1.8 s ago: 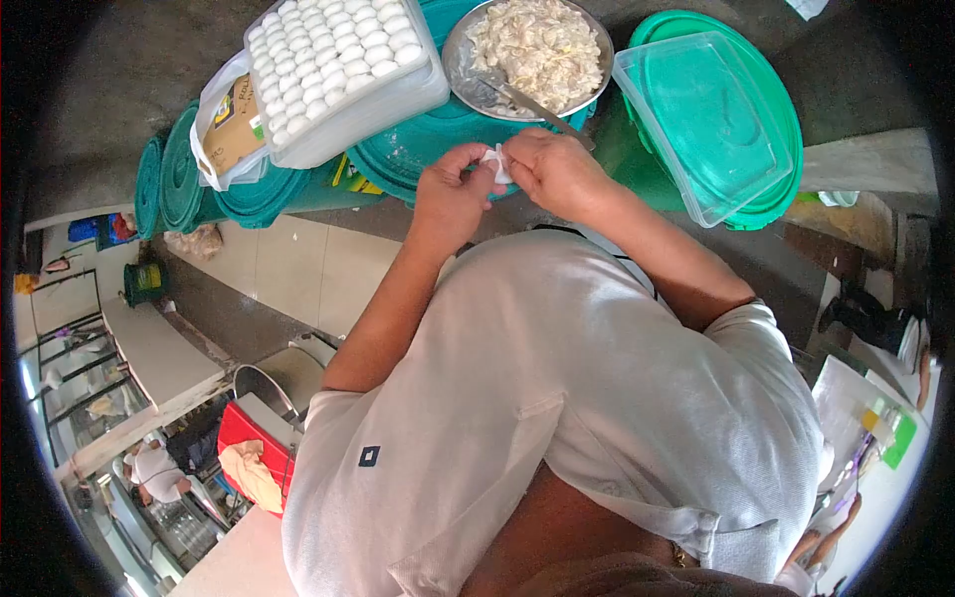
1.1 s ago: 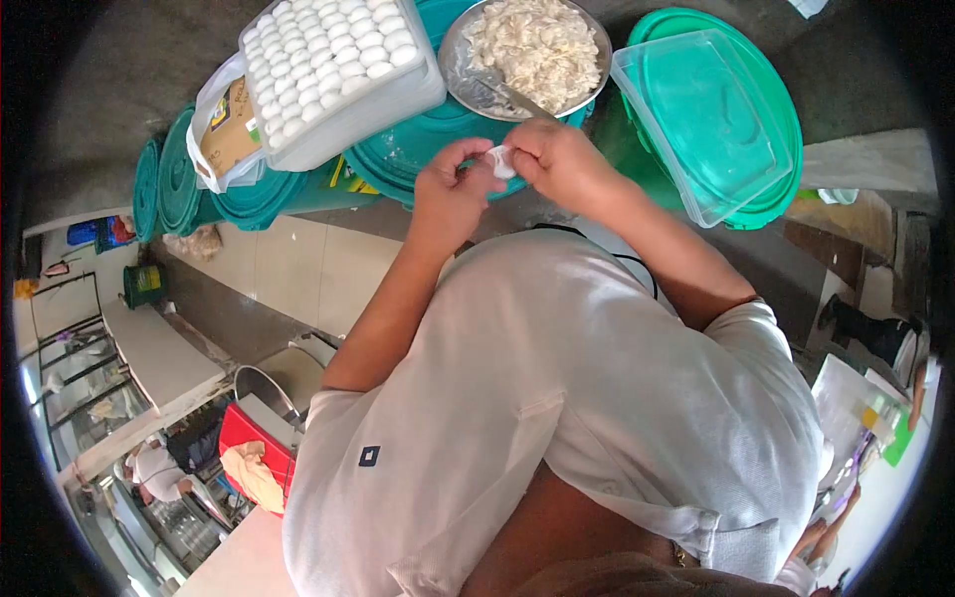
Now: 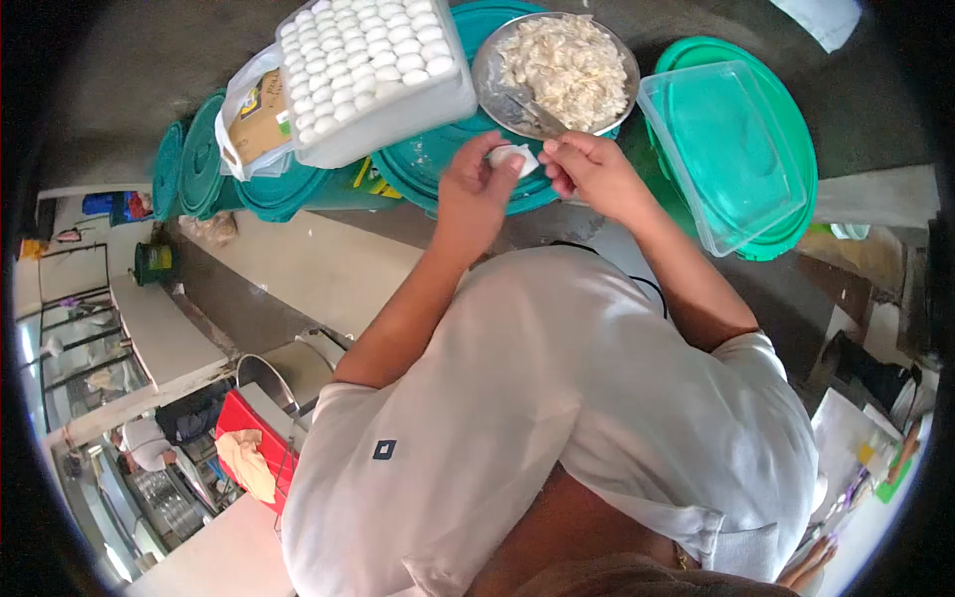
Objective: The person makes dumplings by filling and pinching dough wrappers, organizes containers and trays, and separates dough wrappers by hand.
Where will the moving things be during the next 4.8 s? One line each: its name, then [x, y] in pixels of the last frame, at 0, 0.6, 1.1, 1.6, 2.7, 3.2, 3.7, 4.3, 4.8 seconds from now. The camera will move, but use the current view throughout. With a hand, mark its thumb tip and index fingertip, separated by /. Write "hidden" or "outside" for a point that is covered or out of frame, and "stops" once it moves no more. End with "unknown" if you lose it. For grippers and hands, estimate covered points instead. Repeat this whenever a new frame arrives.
white dumpling: [513, 158] [517, 170] [460, 168] [385, 21] hidden hidden hidden hidden hidden
clear shallow plastic tray: [722, 154] [722, 154] [722, 154] [722, 154] [722, 154] [722, 154] [738, 147] [460, 30] [228, 261]
left hand: [508, 155]/[506, 146] [497, 153]/[514, 156] [436, 152]/[460, 153] [349, 170]/[370, 166] [338, 225]/[349, 227] [414, 258]/[414, 265] [470, 260]/[463, 252] [383, 304]/[386, 311] [324, 389]/[334, 397]
right hand: [546, 153]/[542, 164] [535, 158]/[526, 166] [485, 159]/[477, 141] [385, 27]/[387, 13] outside [792, 174]/[802, 201] [802, 200]/[800, 202] outside [191, 219]/[195, 210]

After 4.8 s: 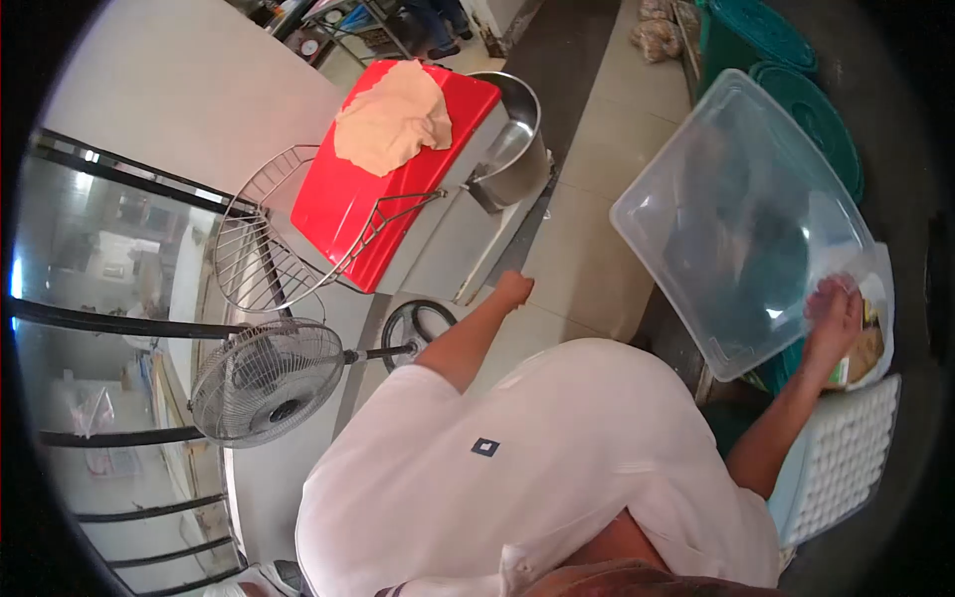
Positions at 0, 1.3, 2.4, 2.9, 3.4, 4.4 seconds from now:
clear shallow plastic tray: [742, 224] [628, 41] [583, 30] [571, 23] [542, 14] [528, 38]
left hand: [533, 281]/[523, 296] [544, 111]/[534, 118] [552, 58]/[557, 70] [522, 43]/[531, 52] [495, 35]/[502, 41] [485, 47]/[484, 61]
right hand: [840, 286]/[839, 278] outside outside/[613, 4] outside/[605, 3] outside/[582, 0] [576, 27]/[568, 28]

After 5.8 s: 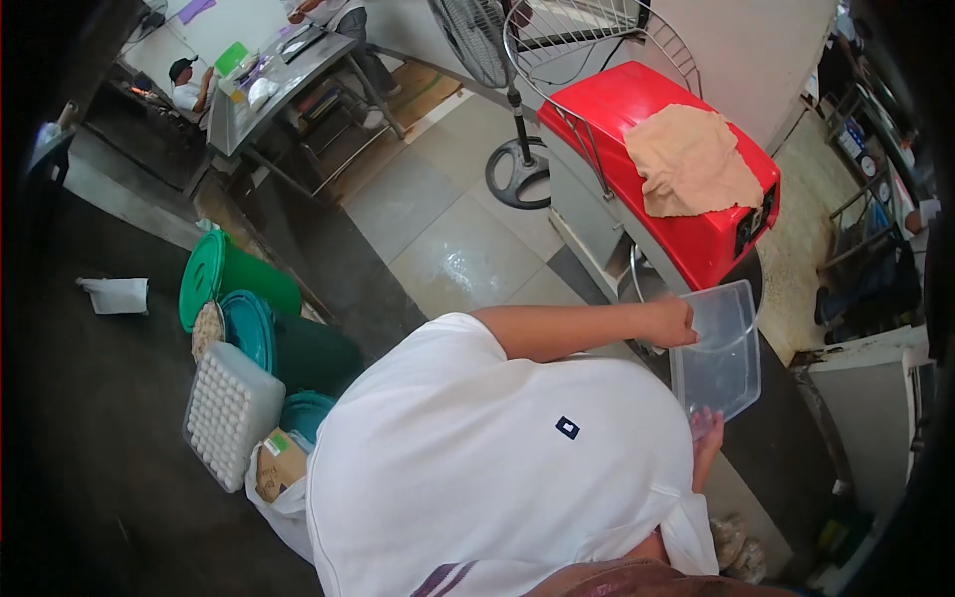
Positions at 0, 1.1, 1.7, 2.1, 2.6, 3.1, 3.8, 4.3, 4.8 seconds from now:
clear shallow plastic tray: [716, 351] [711, 437] [741, 403] [760, 375] [816, 287] [615, 244] [398, 288] [232, 217] [191, 278]
left hand: [695, 338]/[678, 335] [751, 411]/[738, 404] [768, 344]/[754, 347] [780, 331]/[766, 335] [798, 338]/[783, 344] [552, 282]/[594, 283] [343, 341]/[359, 335] [414, 362]/[429, 362] [470, 399]/[485, 402]
right hand: [722, 412]/[713, 409] [711, 476]/[705, 474] [748, 445]/[740, 445] [774, 417]/[765, 417] [830, 343]/[824, 333] [718, 246]/[703, 229] [431, 237]/[427, 239] [237, 185]/[242, 192] [429, 258]/[432, 258]

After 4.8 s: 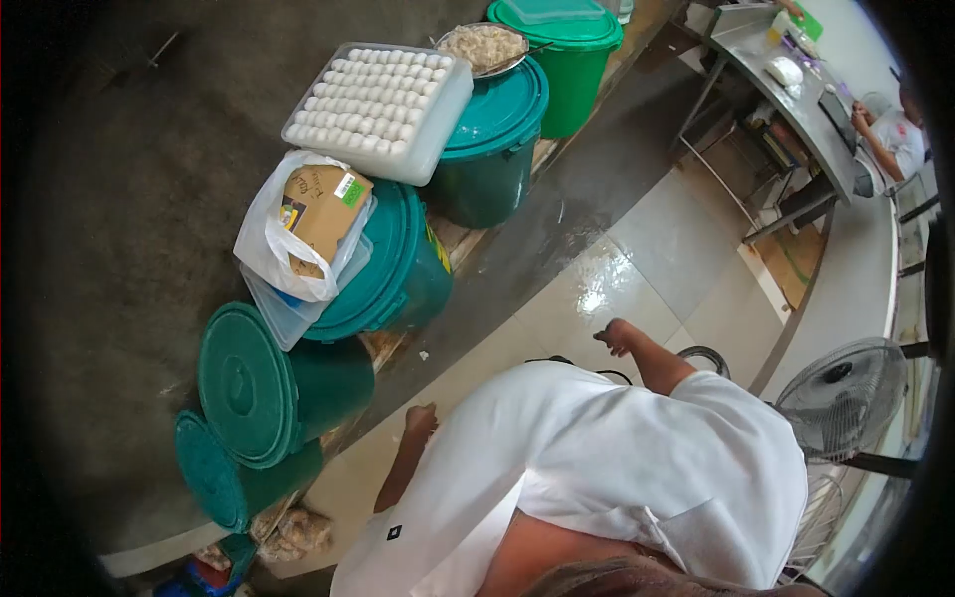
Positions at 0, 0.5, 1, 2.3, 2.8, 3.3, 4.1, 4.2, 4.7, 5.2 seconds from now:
left hand: [436, 401]/[434, 413] [406, 395]/[409, 404] [422, 431]/[415, 431] [275, 438]/[285, 435] [291, 413]/[303, 409] [406, 316]/[416, 317] [455, 125]/[454, 134] [419, 106]/[420, 115] [358, 92]/[353, 103] [385, 101]/[385, 113]
right hand: [599, 337]/[600, 338] [552, 359]/[564, 367] [489, 398]/[502, 384] [368, 437]/[376, 422] [387, 416]/[395, 404] [449, 345]/[455, 338] [567, 194]/[569, 200] [572, 168]/[571, 175] [530, 61]/[523, 69] [525, 24]/[516, 30]

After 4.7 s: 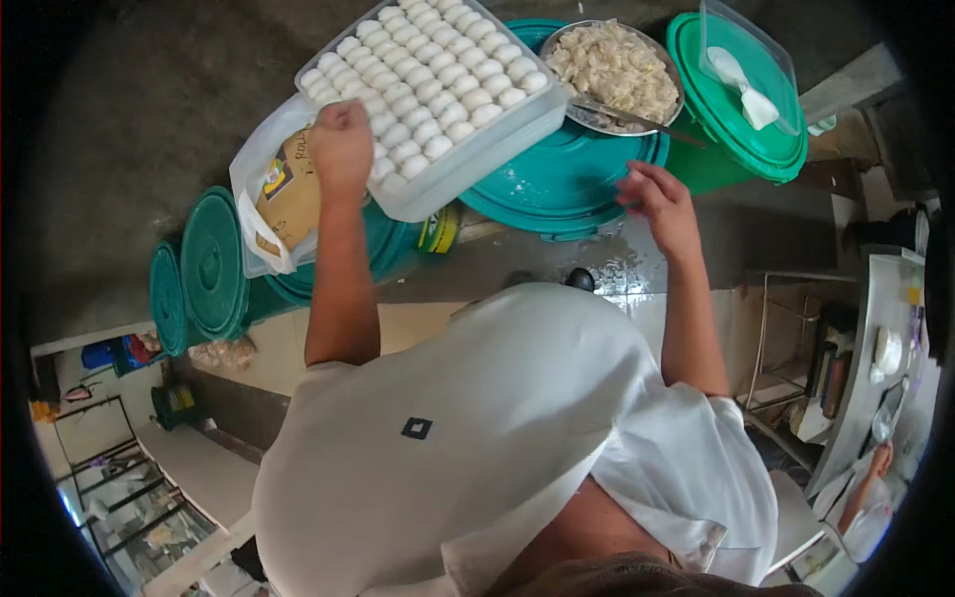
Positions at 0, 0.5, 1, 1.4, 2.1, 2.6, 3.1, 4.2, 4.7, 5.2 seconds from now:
metal knife: [634, 119] [634, 119] [634, 119] [634, 119] [634, 119] [634, 119] [634, 119] [634, 119] [619, 111] [702, 119]
round dough wrapper: [761, 110] [761, 110] [766, 105] [769, 102] [774, 103] [806, 78] [804, 94] [651, 168] [613, 169] [618, 163]
left hand: [360, 102]/[356, 107] [385, 138]/[387, 146] [543, 87]/[539, 89] [766, 104]/[756, 102] [773, 98]/[755, 102] [763, 100]/[757, 105] [789, 79]/[786, 83] [612, 132]/[644, 134] [592, 145]/[594, 148] [591, 135]/[595, 137]
right hand: [637, 176]/[627, 169] [673, 129]/[655, 121] [751, 118]/[759, 113] [753, 113]/[757, 110] [769, 90]/[763, 92] [808, 70]/[802, 67] [805, 80]/[795, 77] [682, 152]/[673, 138] [670, 132]/[662, 122] [744, 122]/[719, 114]

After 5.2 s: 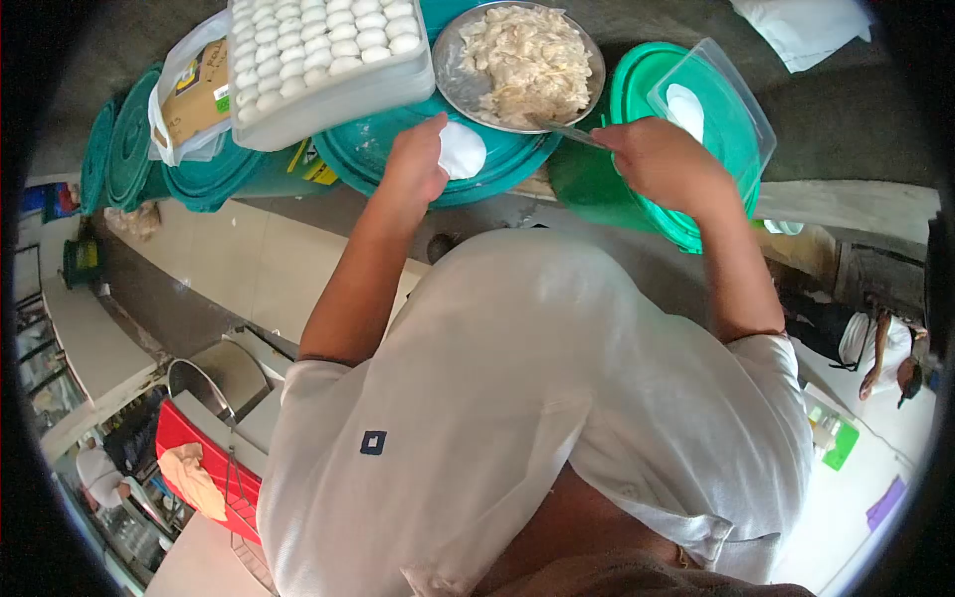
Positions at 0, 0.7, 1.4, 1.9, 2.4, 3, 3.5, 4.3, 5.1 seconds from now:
metal knife: [570, 133] [538, 119] [526, 143] [532, 130] [537, 126] [518, 131] [560, 129] [560, 102] [526, 123]
round dough wrapper: [460, 151] [470, 141] [475, 140] [486, 141] [462, 136] [463, 115] [484, 109] [477, 103] [471, 100]
left hand: [443, 114]/[455, 118] [455, 99]/[468, 105] [448, 94]/[464, 90] [456, 101]/[474, 103] [437, 99]/[457, 101] [433, 78]/[455, 79] [458, 64]/[477, 67] [450, 61]/[475, 64] [441, 58]/[467, 61]
right hand: [624, 156]/[599, 135] [595, 138]/[570, 122] [596, 172]/[568, 149] [607, 164]/[578, 140] [595, 157]/[567, 132] [595, 166]/[573, 146] [614, 150]/[597, 135] [626, 143]/[609, 127] [606, 162]/[587, 143]

